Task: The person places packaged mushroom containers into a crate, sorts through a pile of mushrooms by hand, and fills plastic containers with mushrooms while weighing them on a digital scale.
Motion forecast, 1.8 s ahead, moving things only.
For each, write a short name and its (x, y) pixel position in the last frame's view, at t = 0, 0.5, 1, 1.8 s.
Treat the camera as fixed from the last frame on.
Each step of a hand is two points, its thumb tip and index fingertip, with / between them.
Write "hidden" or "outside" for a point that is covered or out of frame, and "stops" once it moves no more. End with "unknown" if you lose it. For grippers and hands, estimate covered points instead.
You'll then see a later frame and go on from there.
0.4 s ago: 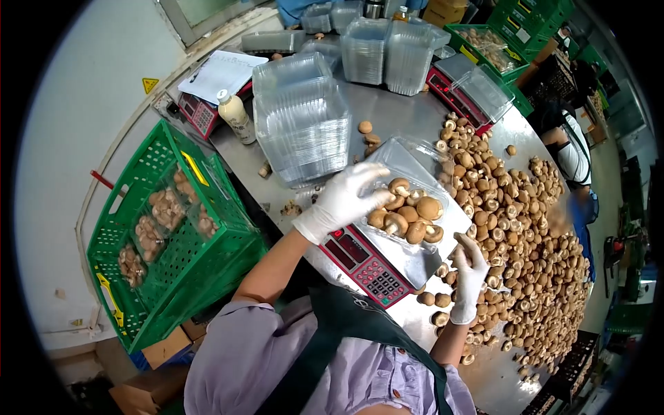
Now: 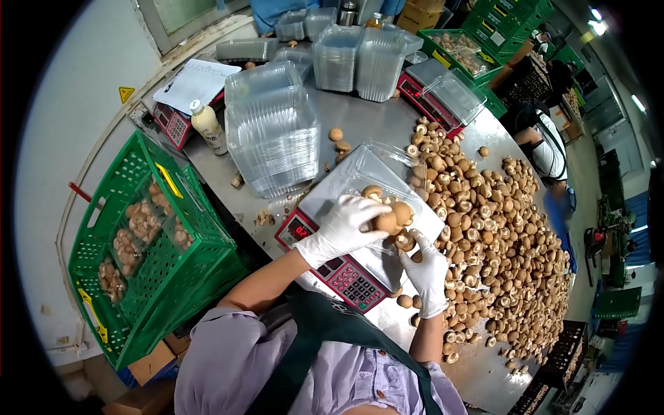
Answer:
large brown mushroom: (385, 222) (363, 208) stops
left hand: (382, 235)/(385, 209) (356, 189)/(350, 169) (362, 135)/(372, 135) (339, 227)/(339, 220)
right hand: (403, 250)/(414, 230) (423, 255)/(424, 227) (444, 252)/(446, 235) (405, 264)/(407, 262)

